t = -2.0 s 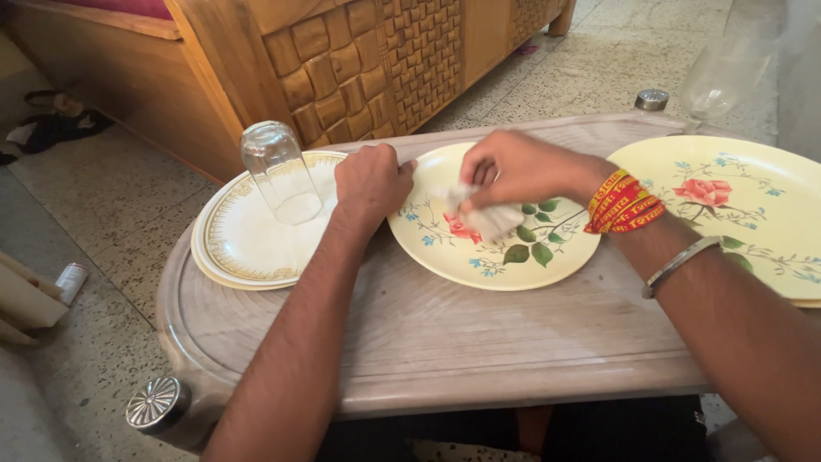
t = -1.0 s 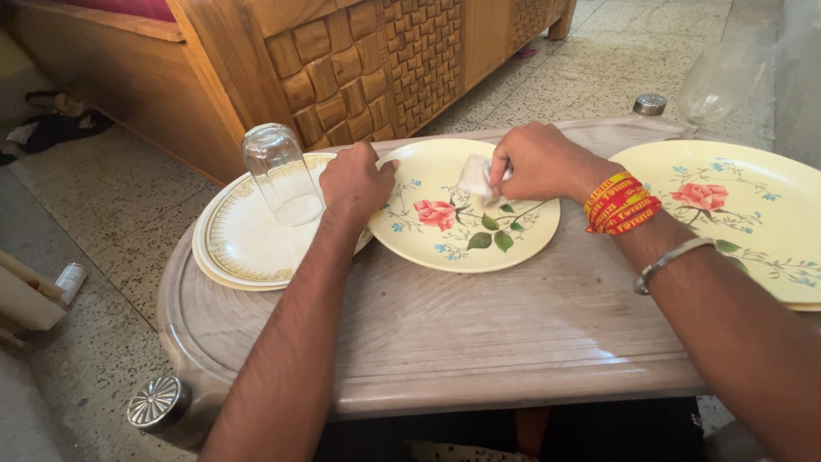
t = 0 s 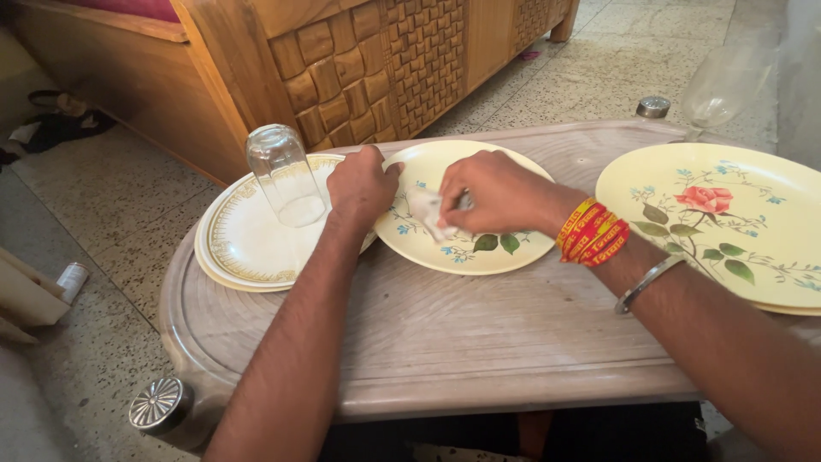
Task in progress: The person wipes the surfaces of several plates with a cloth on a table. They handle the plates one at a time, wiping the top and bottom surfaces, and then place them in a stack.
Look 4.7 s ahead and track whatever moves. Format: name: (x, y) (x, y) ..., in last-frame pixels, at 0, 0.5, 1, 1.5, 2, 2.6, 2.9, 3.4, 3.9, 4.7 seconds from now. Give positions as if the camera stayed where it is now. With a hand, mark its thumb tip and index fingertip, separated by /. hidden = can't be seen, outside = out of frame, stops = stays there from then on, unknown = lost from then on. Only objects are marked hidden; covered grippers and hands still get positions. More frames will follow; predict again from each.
small white cloth: (434, 214) (489, 168) (410, 225) (495, 247) (444, 207) (432, 246) (453, 176) (479, 186) (503, 166) (537, 195)
left hand: (401, 168)/(377, 171) (403, 167)/(379, 169) (405, 166)/(380, 168) (408, 166)/(385, 168) (410, 169)/(387, 165) (410, 166)/(388, 163) (410, 166)/(387, 163) (409, 169)/(388, 169) (411, 170)/(389, 168) (413, 169)/(393, 173)
right hand: (450, 223)/(451, 212) (511, 179)/(489, 168) (434, 226)/(422, 214) (508, 252)/(495, 239) (458, 210)/(454, 200) (439, 252)/(425, 238) (461, 182)/(453, 158) (479, 205)/(491, 194) (502, 172)/(498, 160) (538, 197)/(527, 177)

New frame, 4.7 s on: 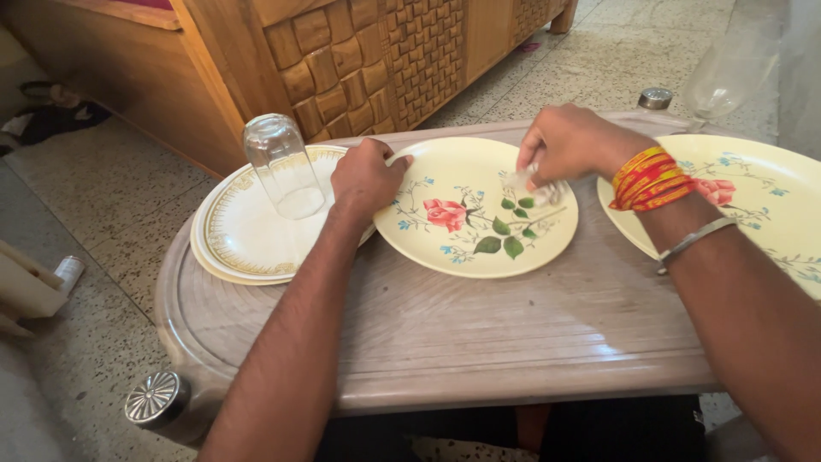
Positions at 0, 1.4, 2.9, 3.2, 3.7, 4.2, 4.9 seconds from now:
small white cloth: (536, 187) (416, 201) (454, 262) (414, 217) (482, 149) (411, 169) (440, 268)
left hand: (411, 162)/(391, 165) (414, 128)/(391, 173) (401, 158)/(393, 159) (400, 127)/(383, 162) (400, 119)/(388, 162) (407, 120)/(393, 178) (399, 161)/(397, 163)
right hand: (537, 189)/(527, 169) (437, 206)/(419, 203) (453, 259)/(444, 245) (417, 216)/(412, 203) (483, 144)/(482, 133) (412, 166)/(409, 161) (432, 269)/(428, 258)

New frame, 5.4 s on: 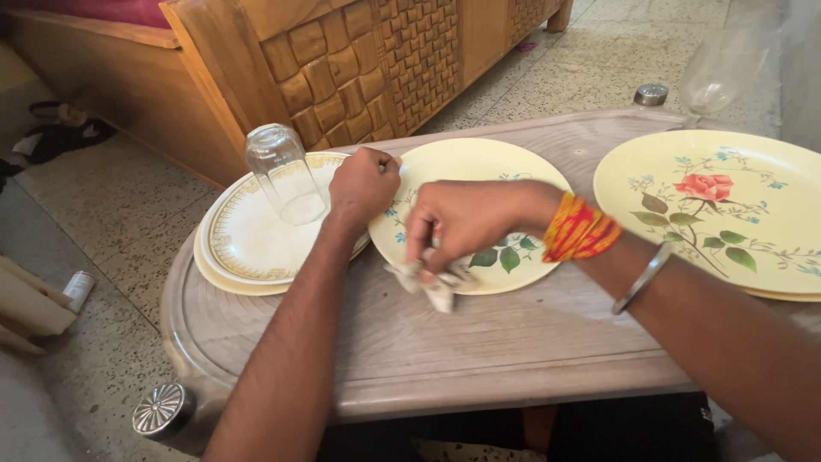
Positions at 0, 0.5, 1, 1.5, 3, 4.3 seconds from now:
small white cloth: (434, 280) (517, 174) (507, 263) (505, 180) (532, 194) (538, 185)
right hand: (433, 275)/(419, 268) (514, 179)/(506, 162) (502, 261)/(490, 247) (498, 177)/(494, 168) (530, 178)/(533, 185) (530, 196)/(517, 175)

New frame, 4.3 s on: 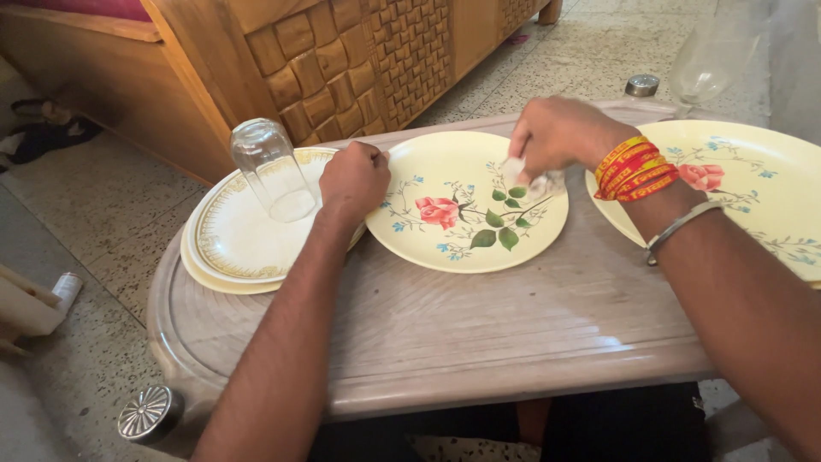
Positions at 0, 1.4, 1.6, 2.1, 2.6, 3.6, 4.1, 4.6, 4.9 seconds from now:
small white cloth: (529, 177) (530, 166) (531, 187) (509, 185) (505, 242) (537, 202) (521, 247) (528, 174) (508, 251)
right hand: (521, 189)/(508, 168) (521, 170)/(518, 150) (519, 182)/(514, 166) (500, 188)/(493, 171) (500, 243)/(481, 230) (528, 205)/(511, 189) (510, 245)/(497, 237) (525, 176)/(516, 159) (500, 253)/(484, 245)

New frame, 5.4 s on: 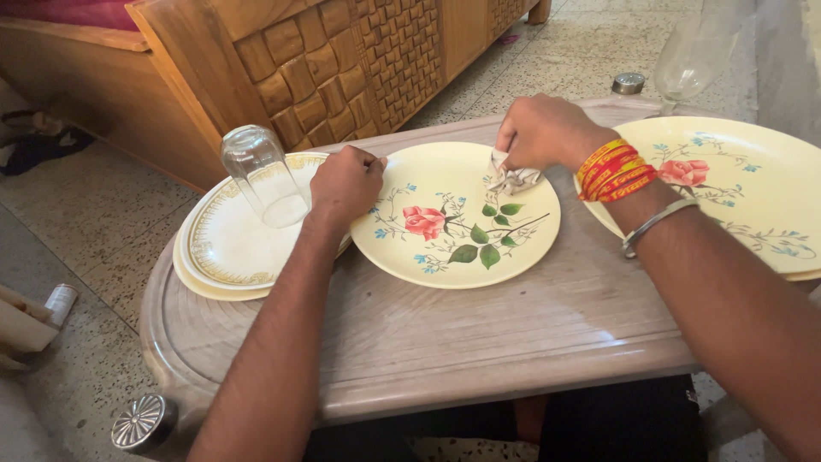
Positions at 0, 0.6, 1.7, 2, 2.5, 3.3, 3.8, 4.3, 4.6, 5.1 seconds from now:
small white cloth: (509, 176) (494, 224) (497, 168) (449, 256) (500, 164) (508, 166) (424, 235) (482, 167) (431, 255) (497, 176)
left hand: (385, 163)/(380, 168) (385, 163)/(380, 168) (383, 163)/(379, 173) (382, 162)/(375, 167) (384, 162)/(379, 173) (383, 162)/(377, 170) (383, 162)/(376, 168) (385, 162)/(379, 171) (384, 162)/(376, 167) (384, 161)/(362, 173)
right hand: (511, 169)/(505, 155) (485, 222)/(477, 212) (492, 158)/(491, 149) (439, 249)/(430, 242) (498, 155)/(496, 146) (511, 159)/(505, 151) (432, 249)/(412, 227) (480, 177)/(471, 163) (439, 263)/(420, 246) (499, 186)/(488, 167)

